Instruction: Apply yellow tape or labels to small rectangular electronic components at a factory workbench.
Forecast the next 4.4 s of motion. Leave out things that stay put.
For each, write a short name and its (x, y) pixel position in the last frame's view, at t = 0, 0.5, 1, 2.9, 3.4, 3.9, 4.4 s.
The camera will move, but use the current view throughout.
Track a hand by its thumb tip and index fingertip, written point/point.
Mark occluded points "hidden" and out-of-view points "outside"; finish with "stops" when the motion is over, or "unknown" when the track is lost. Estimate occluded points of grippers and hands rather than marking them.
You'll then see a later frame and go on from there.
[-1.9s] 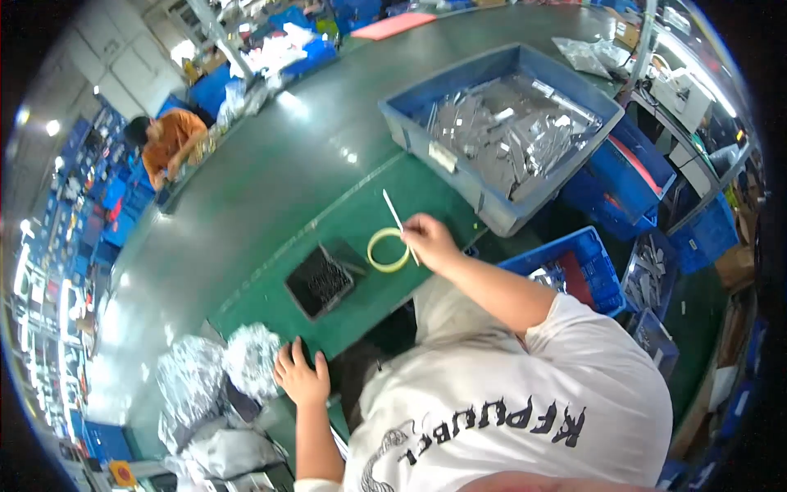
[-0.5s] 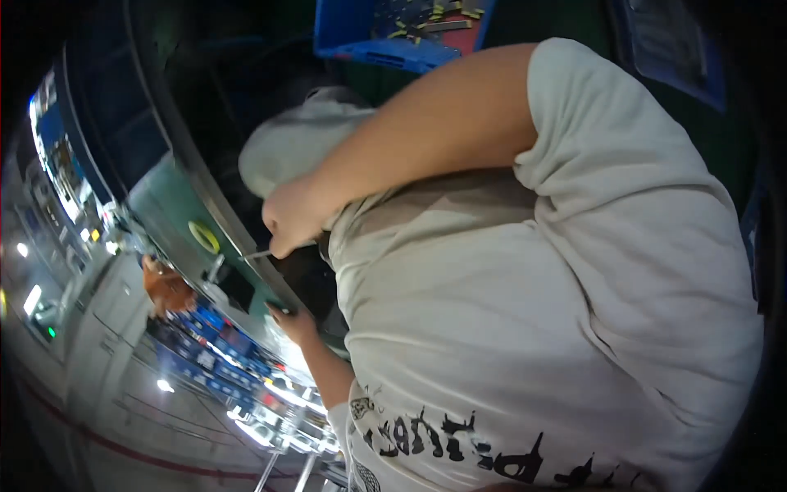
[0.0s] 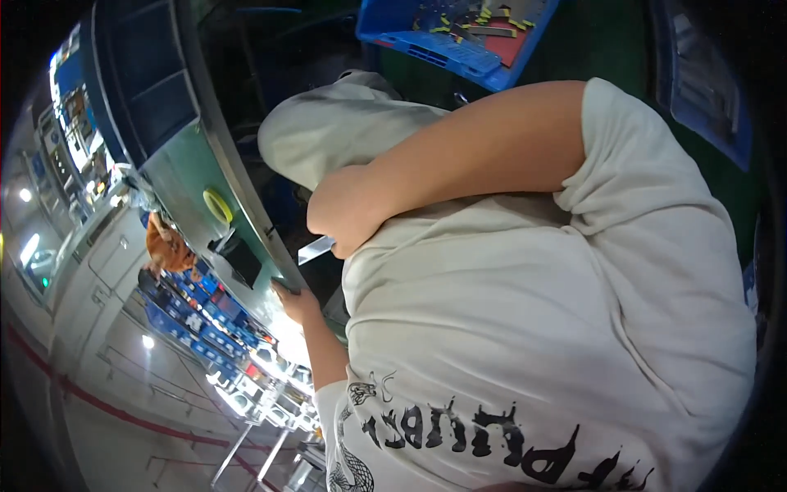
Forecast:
flat silver metal strip: (316, 250) (318, 249) (316, 243) (188, 155) (191, 167) (179, 182) (271, 290)
left hand: (297, 287)/(271, 279) (300, 286)/(275, 275) (305, 286)/(284, 274) (278, 275)/(284, 274) (287, 271)/(292, 270) (279, 286)/(281, 283) (265, 288)/(261, 276)
right hand: (346, 245)/(346, 229) (349, 242)/(353, 228) (343, 238)/(347, 227) (182, 152)/(191, 152) (195, 168)/(199, 165) (192, 186)/(189, 184) (272, 267)/(252, 264)

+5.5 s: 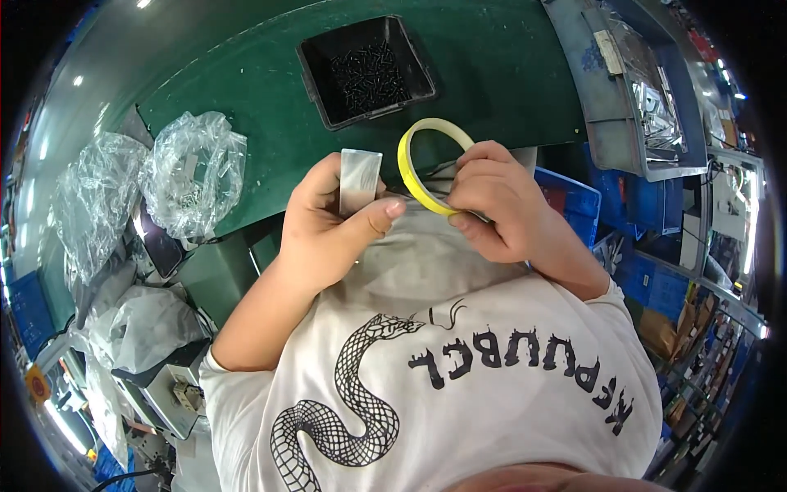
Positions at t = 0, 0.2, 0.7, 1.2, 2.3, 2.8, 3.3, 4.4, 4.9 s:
yellow tape roll: (437, 166) (437, 166) (431, 171) (432, 168) (421, 171) (416, 175) (413, 175) (421, 164) (439, 153)
flat silver metal strip: (358, 184) (360, 193) (357, 190) (355, 191) (381, 179) (385, 184) (383, 183) (378, 176) (372, 174)
left hand: (398, 202)/(379, 182) (400, 218)/(382, 195) (397, 213)/(398, 176) (393, 205)/(390, 189) (394, 186)/(392, 178) (398, 195)/(398, 186) (398, 195)/(397, 184) (382, 189)/(371, 145) (374, 173)/(377, 143)
right hand: (452, 217)/(453, 202) (453, 220)/(450, 208) (447, 223)/(445, 213) (449, 221)/(446, 209) (428, 180)/(427, 179) (414, 184)/(421, 186) (412, 182)/(418, 185) (424, 182)/(413, 140) (434, 192)/(414, 166)

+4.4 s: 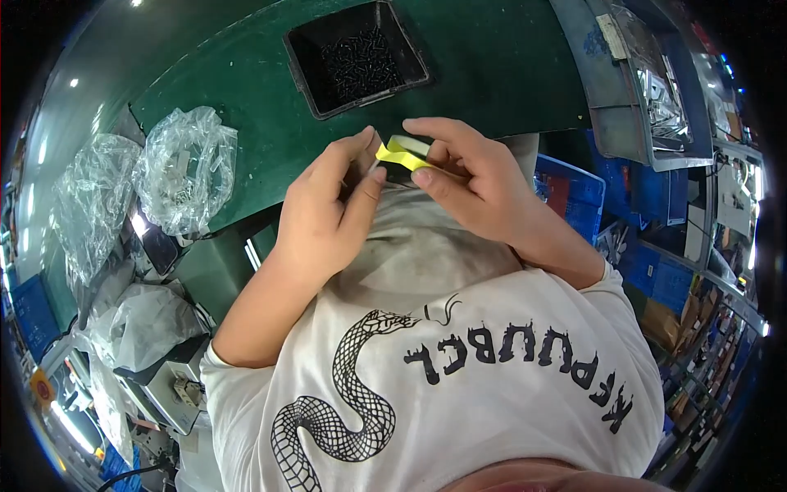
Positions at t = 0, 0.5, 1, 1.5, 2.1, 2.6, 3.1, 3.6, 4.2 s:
yellow tape roll: (413, 153) (430, 140) (435, 141) (439, 135) (437, 139) (457, 125) (469, 20) (446, 15) (467, 44)
flat silver metal strip: (370, 166) (364, 164) (365, 172) (354, 159) (364, 173) (370, 192) (413, 109) (406, 111) (388, 94)
left hand: (375, 179)/(362, 134) (366, 163)/(369, 132) (387, 184)/(354, 130) (358, 161)/(354, 145) (361, 170)/(359, 156) (383, 161)/(385, 158) (393, 41)/(384, 66) (385, 39)/(382, 58) (356, 32)/(362, 47)
right hand: (418, 171)/(406, 127) (430, 181)/(407, 155) (428, 175)/(404, 153) (431, 172)/(404, 151) (431, 170)/(400, 148) (447, 171)/(422, 154) (453, 57)/(427, 43) (432, 46)/(416, 40) (451, 68)/(438, 55)

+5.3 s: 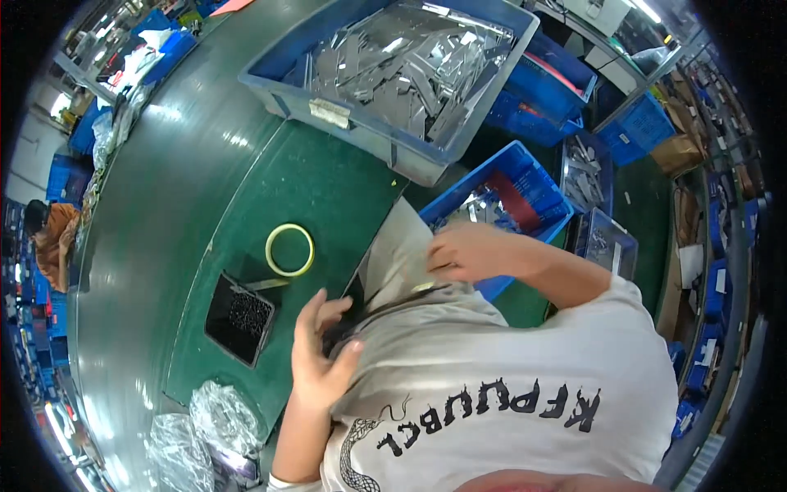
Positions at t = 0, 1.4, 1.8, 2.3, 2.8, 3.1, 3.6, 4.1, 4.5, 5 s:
yellow tape roll: (289, 250) (289, 250) (289, 250) (304, 280) (301, 318) (299, 325) (301, 322) (301, 324) (307, 320) (311, 326)
flat silver metal strip: hidden (307, 254) (274, 365) (288, 342) (285, 362) (285, 359) (289, 357) (281, 366) (290, 366) (298, 364)
left hand: (356, 341)/(320, 293) (286, 341)/(308, 313) (259, 350)/(266, 341) (314, 341)/(303, 336) (314, 352)/(287, 345) (314, 351)/(292, 348) (313, 349)/(299, 348) (305, 352)/(289, 352) (310, 352)/(297, 350) (312, 356)/(298, 350)
right hand: (441, 282)/(439, 271) (383, 292)/(385, 299) (324, 319)/(310, 315) (331, 290)/(326, 290) (340, 333)/(325, 337) (338, 336)/(326, 338) (339, 336)/(325, 335) (339, 340)/(328, 341) (339, 341)/(333, 341) (341, 348)/(341, 348)

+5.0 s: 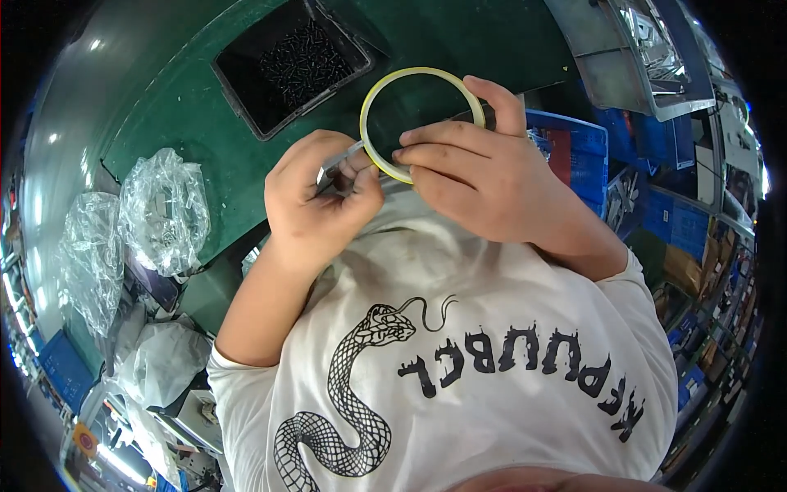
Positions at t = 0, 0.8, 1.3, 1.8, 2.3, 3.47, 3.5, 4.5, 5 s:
yellow tape roll: (422, 125) (421, 113) (410, 143) (413, 141) hidden (423, 111) (423, 110) (440, 85) (428, 51)
flat silver metal strip: (341, 169) (375, 179) (381, 142) (382, 147) (384, 147) (355, 128) (350, 128) (365, 162) (359, 113)
left hand: (367, 167)/(360, 148) (389, 187)/(383, 179) (384, 153)/(386, 143) (386, 157)/(383, 150) (394, 164)/(380, 148) (358, 144)/(344, 123) (355, 142)/(343, 123) (358, 119)/(357, 129) (317, 36)/(319, 50)
right hand: (428, 181)/(431, 181) (419, 162)/(396, 151) (418, 143)/(421, 136) (419, 140)/(424, 135) (415, 146)/(421, 134) (436, 147)/(397, 118) (436, 146)/(397, 117) (447, 119)/(402, 109) (399, 23)/(370, 20)

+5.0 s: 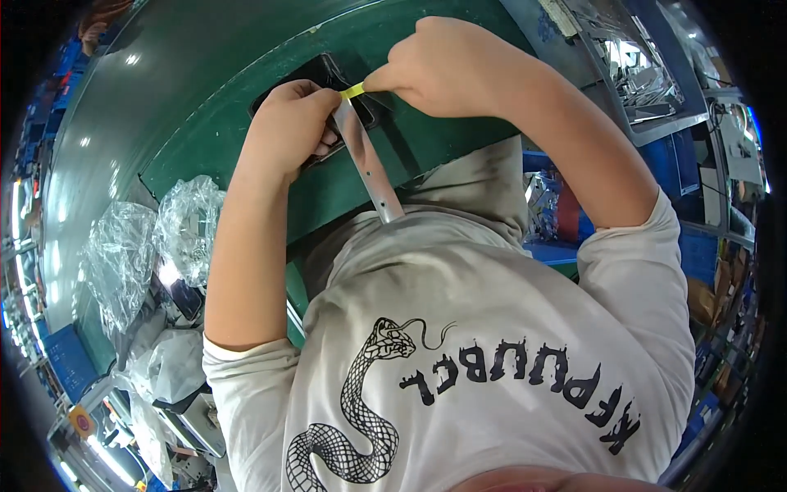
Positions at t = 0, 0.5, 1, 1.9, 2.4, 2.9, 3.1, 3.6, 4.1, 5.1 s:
yellow tape roll: (421, 108) (414, 83) (408, 63) (427, 100) (427, 100) (427, 100) (427, 100) (427, 100) (424, 99) (420, 186)
flat silver metal strip: (368, 160) (368, 144) (357, 142) (483, 182) hidden hidden hidden hidden hidden hidden
flat silver metal strip: hidden hidden hidden hidden hidden hidden (622, 106) (606, 97) (358, 190) (335, 221)
left hand: (333, 93)/(335, 105) (329, 82)/(335, 94) (314, 92)/(323, 103) (474, 175)/(489, 171) (390, 232)/(381, 168) (380, 225)/(379, 184) (381, 219)/(382, 183) (397, 228)/(395, 178) (372, 201)/(378, 199) (390, 234)/(377, 210)
right hand: (397, 83)/(375, 80) (384, 69)/(371, 57) (425, 85)/(396, 81) (434, 244)/(424, 219) (611, 213)/(614, 200) (622, 118)/(615, 106) (630, 117)/(627, 106) (641, 114)/(646, 85) (420, 121)/(420, 107) (445, 230)/(436, 225)

